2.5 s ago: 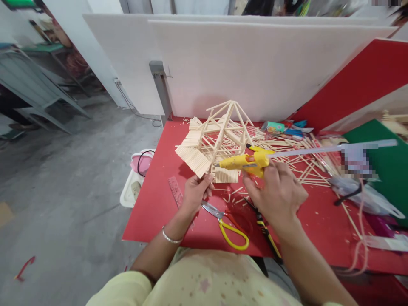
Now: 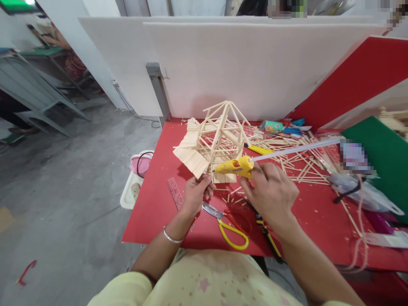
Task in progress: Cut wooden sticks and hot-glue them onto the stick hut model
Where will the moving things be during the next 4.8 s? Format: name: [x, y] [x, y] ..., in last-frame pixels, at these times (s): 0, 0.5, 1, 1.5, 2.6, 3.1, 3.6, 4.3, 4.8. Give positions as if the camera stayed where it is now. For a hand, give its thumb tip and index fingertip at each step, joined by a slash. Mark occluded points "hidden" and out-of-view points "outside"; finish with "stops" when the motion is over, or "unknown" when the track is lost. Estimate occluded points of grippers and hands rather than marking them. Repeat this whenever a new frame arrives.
right hand: [246, 174]/[249, 164] [246, 178]/[255, 167] [242, 176]/[252, 167] stops

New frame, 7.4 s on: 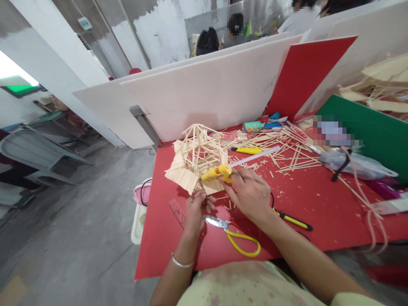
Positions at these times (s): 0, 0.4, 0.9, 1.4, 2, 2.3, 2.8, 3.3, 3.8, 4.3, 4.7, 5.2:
yellow hot glue gun: [220, 173] [219, 173] [220, 173] [220, 173] [220, 172] [220, 172] [220, 173] [220, 173] [220, 173] [220, 173] [221, 171] [250, 172]
left hand: [207, 193]/[209, 195] [207, 193]/[209, 196] [208, 192]/[210, 195] [208, 193]/[210, 195] [207, 193]/[209, 194] [208, 193]/[209, 195] [208, 193]/[209, 195] [208, 193]/[209, 196] [208, 192]/[210, 195] [208, 193]/[210, 194] [205, 193]/[210, 197] [215, 207]/[218, 205]
right hand: [226, 183]/[229, 169] [227, 182]/[229, 170] [227, 182]/[229, 169] [226, 182]/[229, 169] [226, 182]/[230, 169] [226, 182]/[230, 169] [226, 183]/[229, 169] [226, 182]/[230, 169] [226, 182]/[230, 168] [227, 182]/[230, 168] [225, 182]/[230, 169] [246, 187]/[260, 180]

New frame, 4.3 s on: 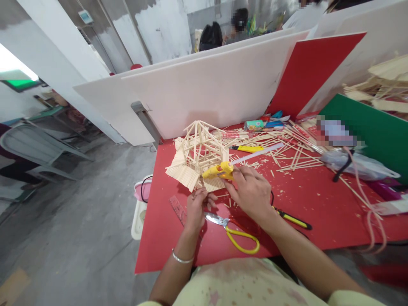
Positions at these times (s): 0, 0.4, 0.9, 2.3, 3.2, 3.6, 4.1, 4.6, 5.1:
yellow hot glue gun: [221, 171] [222, 169] [251, 170] [286, 185] stops
short wooden stick: hidden hidden [220, 198] [226, 205] [233, 203] [225, 206] [223, 208] [209, 203] [202, 191]
left hand: [209, 190]/[211, 192] [205, 190]/[210, 195] [215, 205]/[218, 202] [218, 207]/[220, 204] [230, 211]/[234, 211] [227, 216]/[227, 218] [216, 213]/[218, 215] [203, 204]/[201, 197] [201, 190]/[201, 195]
right hand: [228, 180]/[231, 166] [226, 180]/[231, 167] [247, 185]/[261, 179] [265, 201]/[264, 197] [238, 195]/[236, 191] [227, 200]/[226, 195] [229, 208]/[223, 197] [216, 212]/[218, 221] [203, 200]/[204, 209]

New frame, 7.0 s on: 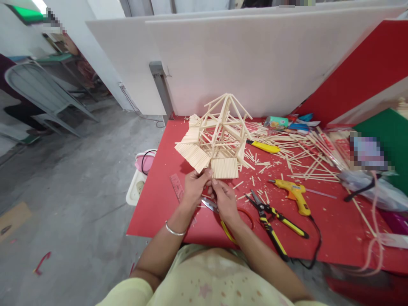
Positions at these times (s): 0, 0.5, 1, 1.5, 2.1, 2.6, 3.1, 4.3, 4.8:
black and yellow pliers: [265, 211] [265, 211] [265, 211] [265, 211] [265, 211] [269, 216] [271, 229] [263, 215] [264, 217]
short wooden stick: [212, 171] [212, 171] [212, 172] [211, 196] [237, 209] [238, 199] [241, 194] [246, 204] [252, 211]
left hand: [214, 171]/[209, 177] [214, 171]/[209, 176] [214, 171]/[210, 176] [216, 197]/[214, 201] [236, 209]/[239, 214] [241, 201]/[238, 200] [243, 198]/[239, 197] [248, 206]/[249, 218] [257, 216]/[253, 218]
right hand: [214, 180]/[208, 187] [214, 180]/[207, 187] [214, 181]/[207, 187] [219, 206]/[216, 216] [245, 218]/[244, 213] [277, 238]/[282, 218] [272, 256]/[257, 225] [264, 234]/[260, 206] [270, 235]/[265, 206]

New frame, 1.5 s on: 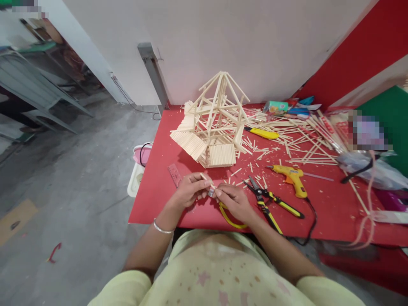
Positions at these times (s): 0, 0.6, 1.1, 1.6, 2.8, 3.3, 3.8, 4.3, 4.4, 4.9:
black and yellow pliers: [262, 196] [262, 196] [267, 200] [268, 211] [261, 199] [262, 200] [262, 199] [266, 201] [269, 202] [265, 210]
short wooden stick: [208, 182] [235, 193] [236, 184] [238, 179] [243, 188] [249, 194] [253, 198] [247, 187] [245, 184] [240, 185]
left hand: [214, 182]/[212, 186] [234, 194]/[237, 198] [238, 186]/[235, 186] [240, 182]/[237, 182] [246, 190]/[247, 202] [254, 199]/[250, 201] [250, 204]/[254, 205] [248, 190]/[248, 193] [246, 187]/[246, 189] [244, 186]/[244, 188]
right hand: [217, 191]/[215, 201] [243, 201]/[242, 198] [275, 220]/[279, 201] [268, 235]/[254, 209] [261, 216]/[258, 190] [267, 217]/[263, 190] [269, 215]/[261, 188] [274, 222]/[264, 192] [276, 224]/[264, 195] [271, 231]/[260, 215]

